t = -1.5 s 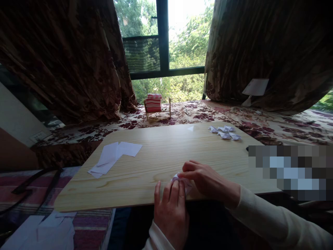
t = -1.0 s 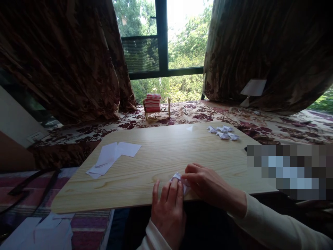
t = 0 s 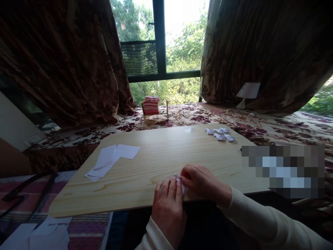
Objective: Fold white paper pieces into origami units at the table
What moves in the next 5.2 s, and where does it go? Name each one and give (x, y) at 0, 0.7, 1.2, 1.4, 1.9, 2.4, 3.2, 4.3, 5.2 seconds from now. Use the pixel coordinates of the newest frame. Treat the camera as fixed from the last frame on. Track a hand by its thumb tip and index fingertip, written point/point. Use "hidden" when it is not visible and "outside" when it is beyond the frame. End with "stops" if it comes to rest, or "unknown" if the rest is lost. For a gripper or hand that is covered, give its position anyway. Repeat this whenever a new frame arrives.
white folded origami paper: (180, 184) (176, 188) (176, 189) (176, 190) (178, 188) (180, 189) stops
left hand: (182, 203)/(183, 183) (172, 174)/(175, 177) (170, 176)/(172, 180) (170, 176)/(172, 181) (172, 194)/(177, 181) (181, 206)/(179, 187) (180, 206)/(180, 187) (174, 203)/(174, 184) (172, 198)/(174, 185)
right hand: (182, 177)/(184, 181) (180, 178)/(183, 184) (179, 179)/(181, 185) (180, 179)/(181, 185) (180, 178)/(181, 182) (180, 185)/(179, 185) (195, 184)/(185, 185) (186, 193)/(176, 184) (194, 189)/(192, 185)

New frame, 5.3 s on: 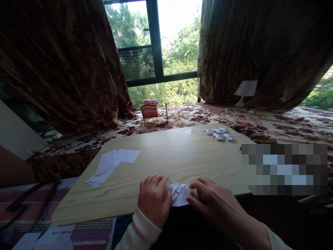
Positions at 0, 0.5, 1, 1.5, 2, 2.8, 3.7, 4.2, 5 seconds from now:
white folded origami paper: (180, 194) (180, 200) (174, 190) (172, 185) (168, 179) (168, 181) (169, 182) (171, 184) (173, 187)
left hand: (169, 190)/(171, 180) (170, 202)/(174, 202) (176, 183)/(179, 190) (169, 176)/(170, 178) (166, 175)/(168, 175) (167, 175)/(170, 173) (167, 175)/(172, 174) (170, 176)/(173, 175) (173, 179)/(175, 175)
right hand: (190, 197)/(192, 194) (191, 203)/(190, 198) (173, 178)/(178, 187) (176, 169)/(183, 187) (181, 172)/(180, 181) (180, 184)/(171, 176) (178, 178)/(171, 180) (175, 177)/(172, 181) (174, 175)/(175, 180)

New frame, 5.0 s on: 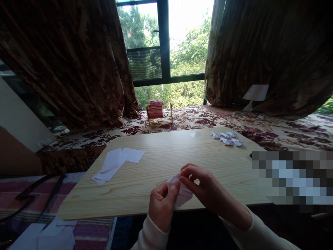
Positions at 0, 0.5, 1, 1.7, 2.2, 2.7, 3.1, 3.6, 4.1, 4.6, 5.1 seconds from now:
white folded origami paper: (180, 190) (177, 190) (177, 187) (176, 189) (177, 190) (176, 187) (175, 187) (174, 186) (176, 189) (173, 183) (176, 186)
left hand: (181, 182)/(182, 178) (181, 185)/(182, 180) (183, 186)/(184, 184) (185, 187)/(182, 196) (188, 188)/(184, 199) (186, 187)/(182, 197) (185, 187)/(182, 198) (180, 183)/(181, 192) (182, 186)/(185, 192) (177, 180)/(180, 180) (180, 183)/(182, 190)
right hand: (182, 178)/(182, 183) (180, 182)/(183, 189) (182, 177)/(185, 184) (182, 182)/(176, 180) (180, 182)/(185, 188) (182, 187)/(184, 188) (181, 188)/(183, 190) (183, 177)/(180, 181) (177, 183)/(183, 189) (177, 179)/(185, 185) (174, 177)/(183, 186)

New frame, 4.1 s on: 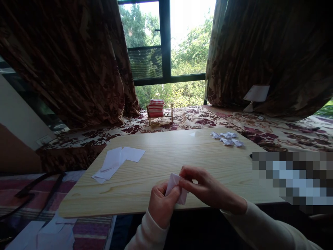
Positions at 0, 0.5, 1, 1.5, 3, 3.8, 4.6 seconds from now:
white folded origami paper: (176, 188) (174, 182) (177, 185) (174, 184) (175, 188) (176, 187) (174, 185)
left hand: (182, 185)/(186, 191) (177, 179)/(181, 179) (181, 182)/(183, 189) (179, 181)/(181, 185) (178, 180)/(180, 187) (182, 185)/(183, 188) (179, 183)/(181, 186)
right hand: (178, 182)/(184, 188) (178, 178)/(185, 184) (175, 176)/(183, 185) (186, 180)/(184, 181) (184, 183)/(181, 189) (183, 184)/(185, 190) (182, 184)/(184, 188)

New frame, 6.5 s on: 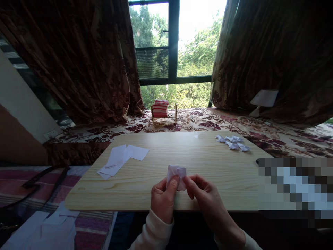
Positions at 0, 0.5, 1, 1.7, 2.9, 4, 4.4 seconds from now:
white folded origami paper: (177, 178) (181, 184) (181, 186) (182, 187) (182, 186) (184, 176) (182, 178)
left hand: (179, 176)/(181, 181) (186, 183)/(188, 184) (186, 183)/(189, 185) (185, 185)/(187, 192) (189, 185)/(190, 189) (188, 183)/(189, 189) (181, 175)/(185, 188)
right hand: (184, 177)/(186, 188) (194, 187)/(183, 178) (194, 184)/(184, 184) (190, 184)/(187, 187) (186, 182)/(189, 191) (190, 175)/(194, 188) (182, 184)/(184, 194)

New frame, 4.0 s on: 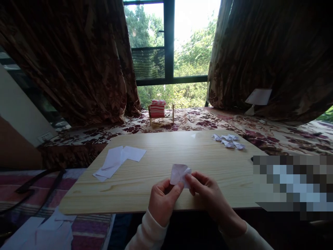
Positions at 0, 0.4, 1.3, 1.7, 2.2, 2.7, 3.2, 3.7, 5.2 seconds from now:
white folded origami paper: (180, 176) (178, 179) (177, 186) (175, 185) (176, 185) (176, 186) (175, 184) (173, 183) (176, 185)
left hand: (184, 183)/(185, 189) (177, 175)/(181, 188) (178, 178)/(181, 180) (177, 178)/(180, 180) (177, 178)/(180, 179) (176, 178)/(179, 178) (176, 177)/(179, 177) (173, 175)/(178, 178) (175, 177)/(179, 174)
right hand: (185, 175)/(190, 187) (178, 184)/(180, 194) (192, 186)/(179, 181) (191, 187)/(178, 182) (190, 191)/(177, 181) (190, 186)/(175, 183) (187, 188)/(175, 180) (188, 184)/(174, 182) (180, 176)/(179, 181)

